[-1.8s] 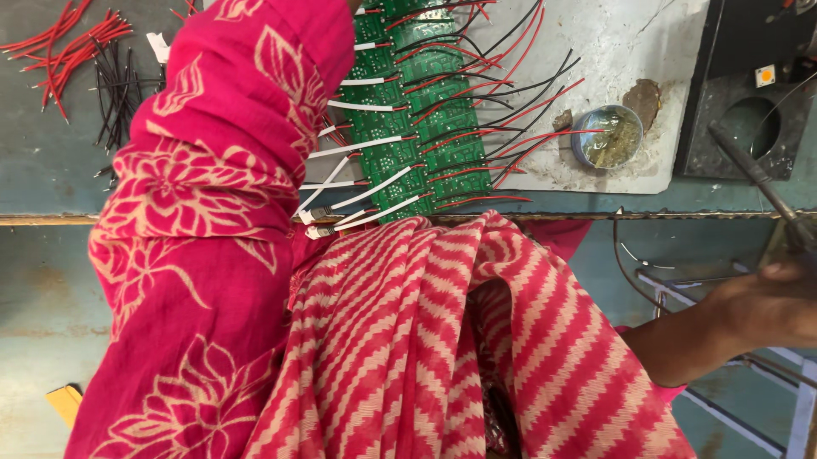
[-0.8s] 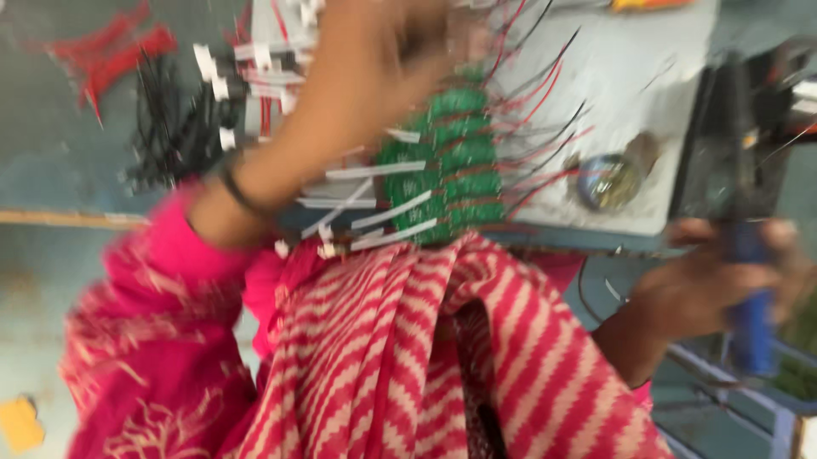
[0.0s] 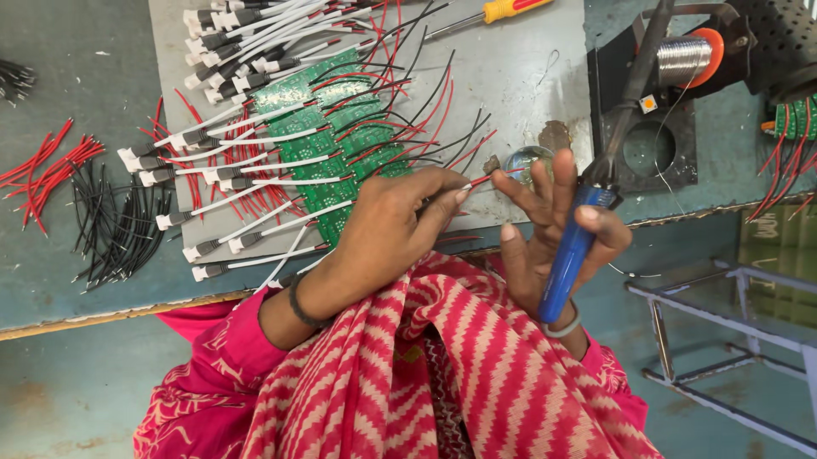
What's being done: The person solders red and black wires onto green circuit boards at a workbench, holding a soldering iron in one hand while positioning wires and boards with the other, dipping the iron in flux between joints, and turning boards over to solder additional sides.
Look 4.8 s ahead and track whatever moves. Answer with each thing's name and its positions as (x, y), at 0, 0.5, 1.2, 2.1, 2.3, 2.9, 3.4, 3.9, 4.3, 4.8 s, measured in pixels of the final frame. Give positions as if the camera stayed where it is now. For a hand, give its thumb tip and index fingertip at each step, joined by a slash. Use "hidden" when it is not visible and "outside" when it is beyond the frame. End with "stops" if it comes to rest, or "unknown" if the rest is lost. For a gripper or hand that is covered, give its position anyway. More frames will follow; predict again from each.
blue-handled soldering iron: (599, 185) (607, 205) (616, 193) (646, 214) (642, 214) (645, 211) (642, 209) (653, 190) (643, 180) (776, 206)
small round flux tin: (529, 170) (529, 170) (541, 193) (545, 229) (544, 228) (546, 227) (544, 226) (550, 205) (547, 185) (569, 187)
white cable with connector: (440, 196) (437, 200) (442, 227) (446, 230) (448, 231) (449, 228) (451, 227) (438, 224) (332, 219) (262, 211)
left hand: (460, 195)/(462, 183) (458, 195)/(455, 191) (474, 227)/(468, 218) (504, 243)/(499, 233) (505, 245)/(501, 233) (509, 240)/(504, 231) (510, 238)/(505, 229) (497, 232)/(489, 225) (367, 218)/(360, 203) (291, 212)/(284, 193)
right hand: (505, 223)/(573, 212) (505, 225)/(579, 217) (506, 218)/(585, 198) (513, 272)/(615, 237) (512, 274)/(615, 237) (514, 271)/(617, 233) (513, 270)/(616, 230) (525, 238)/(624, 206) (529, 223)/(615, 187) outside/(805, 185)

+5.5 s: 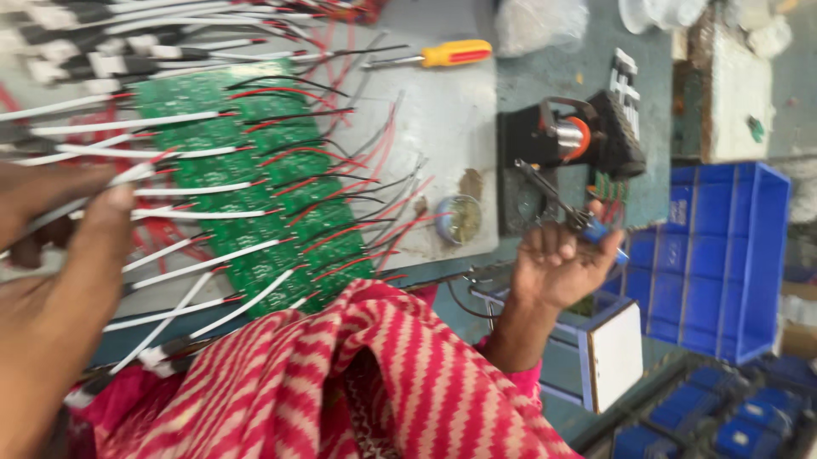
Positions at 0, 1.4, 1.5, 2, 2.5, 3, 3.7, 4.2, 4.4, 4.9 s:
blue-handled soldering iron: (582, 223) (484, 127) (486, 123) (462, 129) (433, 130) (411, 132) (400, 130) (388, 135) (384, 134) (394, 137)
white cable with connector: (70, 208) (103, 84) (60, 67) (160, 120) (161, 124) (164, 125) (161, 120) (166, 126) stops
left hand: (127, 203)/(112, 181) (219, 100)/(201, 82) (200, 98)/(185, 80) (238, 128)/(223, 127) (246, 130)/(227, 128) (246, 130)/(227, 125) (241, 124)/(224, 123) (244, 130)/(228, 125) stops
right hand: (624, 239)/(596, 213) (543, 164)/(512, 120) (544, 161)/(514, 117) (520, 141)/(500, 120) (481, 133)/(465, 125) (452, 128)/(439, 125) (438, 126)/(427, 122) (418, 128)/(412, 124) (418, 130)/(409, 126) (428, 133)/(419, 129)

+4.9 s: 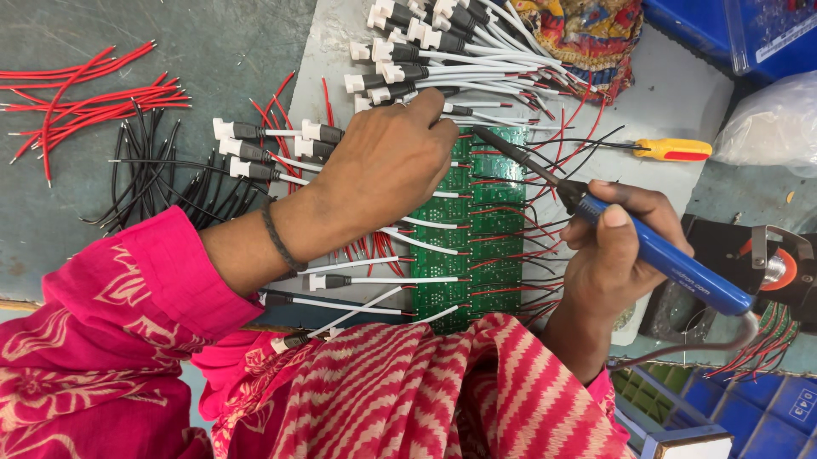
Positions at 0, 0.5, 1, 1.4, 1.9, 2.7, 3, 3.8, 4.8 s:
blue-handled soldering iron: (577, 199) (578, 199) (583, 198) (586, 198) (615, 202) (766, 322) (726, 311) (706, 292) (682, 248)
white cable with connector: (383, 135) (383, 135) (383, 135) (383, 135) (383, 134) (377, 108) (344, 91) (354, 94) (395, 80)
left hand: (439, 154)/(430, 147) (440, 153)/(431, 146) (440, 152)/(430, 145) (440, 153)/(432, 145) (440, 150)/(431, 142) (440, 122)/(423, 119) (417, 122)/(400, 118) (406, 121)/(393, 116) (464, 113)/(445, 100)
right hand: (621, 211)/(605, 198) (623, 211)/(605, 197) (629, 211)/(615, 200) (633, 211)/(620, 199) (665, 228)/(650, 207) (806, 365)/(789, 326) (761, 331)/(758, 320) (741, 299)/(722, 287) (746, 280)/(736, 256)

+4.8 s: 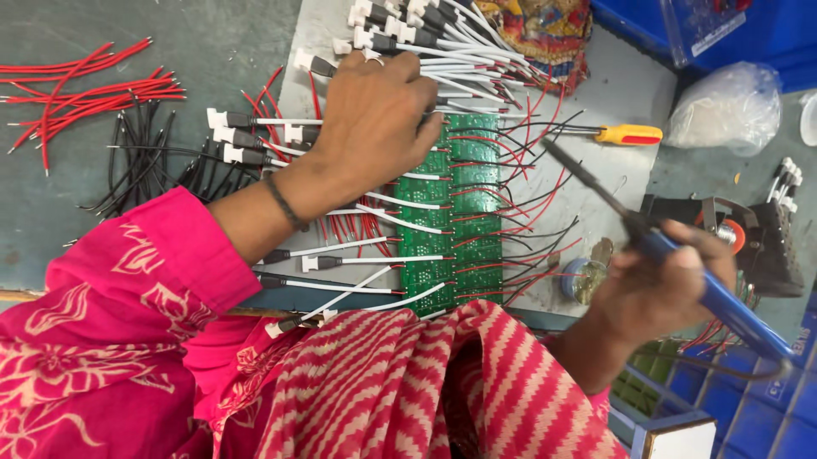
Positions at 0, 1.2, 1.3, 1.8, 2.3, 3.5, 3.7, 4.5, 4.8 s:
blue-handled soldering iron: (643, 235) (549, 178) (542, 177) (565, 172) (552, 172) stops
right hand: (700, 258)/(691, 238) (581, 179)/(572, 171) (576, 180)/(567, 171) (606, 177)/(595, 167) (589, 175)/(579, 164) (602, 175)/(591, 165) (595, 173)/(582, 165) stops

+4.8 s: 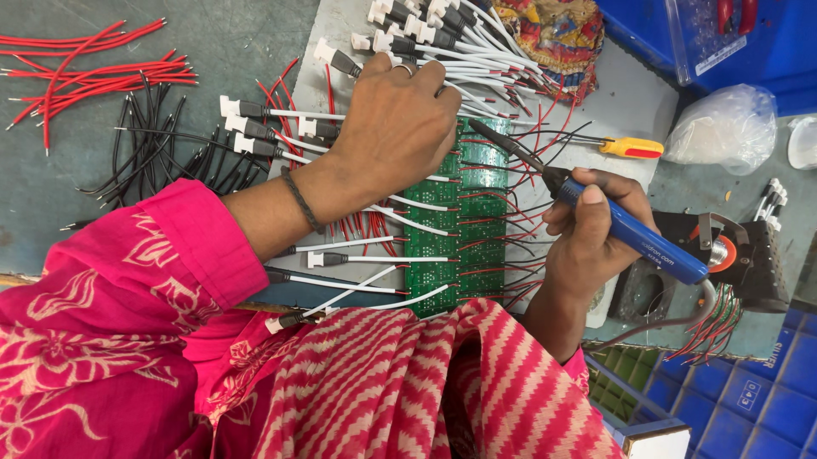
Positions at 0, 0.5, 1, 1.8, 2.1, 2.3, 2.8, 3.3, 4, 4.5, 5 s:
blue-handled soldering iron: (560, 184) (552, 182) (561, 185) (564, 185) (555, 184) (546, 180) (528, 165) (527, 152) (537, 152) (614, 200) (663, 274)
white cable with connector: (388, 89) (387, 89) (387, 89) (382, 86) (372, 91) (365, 88) (362, 82) (369, 74) (369, 73) (362, 78) (320, 74)
left hand: (443, 123)/(436, 112) (444, 122)/(437, 112) (445, 120)/(438, 112) (441, 123)/(430, 109) (435, 124)/(421, 107) (425, 119)/(404, 106) (413, 98)/(404, 76) (424, 81)/(423, 61) (424, 79)/(427, 57) (419, 83)/(415, 64) (390, 111)/(369, 87)
right hand: (595, 190)/(588, 179) (587, 187)/(578, 178) (595, 192)/(585, 182) (600, 194)/(591, 183) (589, 191)/(580, 181) (580, 187)/(570, 178) (560, 166)/(550, 159) (554, 149)/(546, 144) (567, 150)/(561, 142) (656, 212)/(647, 199) (695, 280)/(681, 271)

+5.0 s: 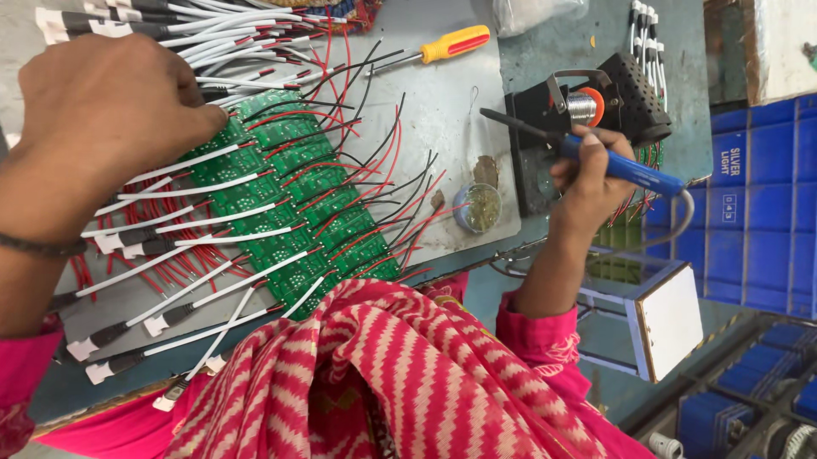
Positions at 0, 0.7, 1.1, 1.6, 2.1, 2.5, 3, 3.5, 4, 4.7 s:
blue-handled soldering iron: (567, 145) (562, 124) (625, 129) (538, 107) (429, 106) (422, 105) (434, 100) (425, 97) (415, 98) (415, 98)
white cable with connector: (115, 125) (124, 128) (153, 124) (203, 99) (215, 96) stops
left hand: (216, 125)/(183, 112) (221, 123)/(187, 112) (241, 111)/(214, 104) (265, 84)/(253, 71) (270, 74)/(268, 63) stops
right hand: (595, 137)/(581, 135) (589, 110)/(571, 114) (667, 120)/(635, 114) (582, 99)/(549, 89) (463, 94)/(453, 85) (457, 92)/(447, 85) (468, 86)/(460, 79) (459, 83)/(452, 76) (447, 82)/(438, 77) (448, 84)/(438, 76)

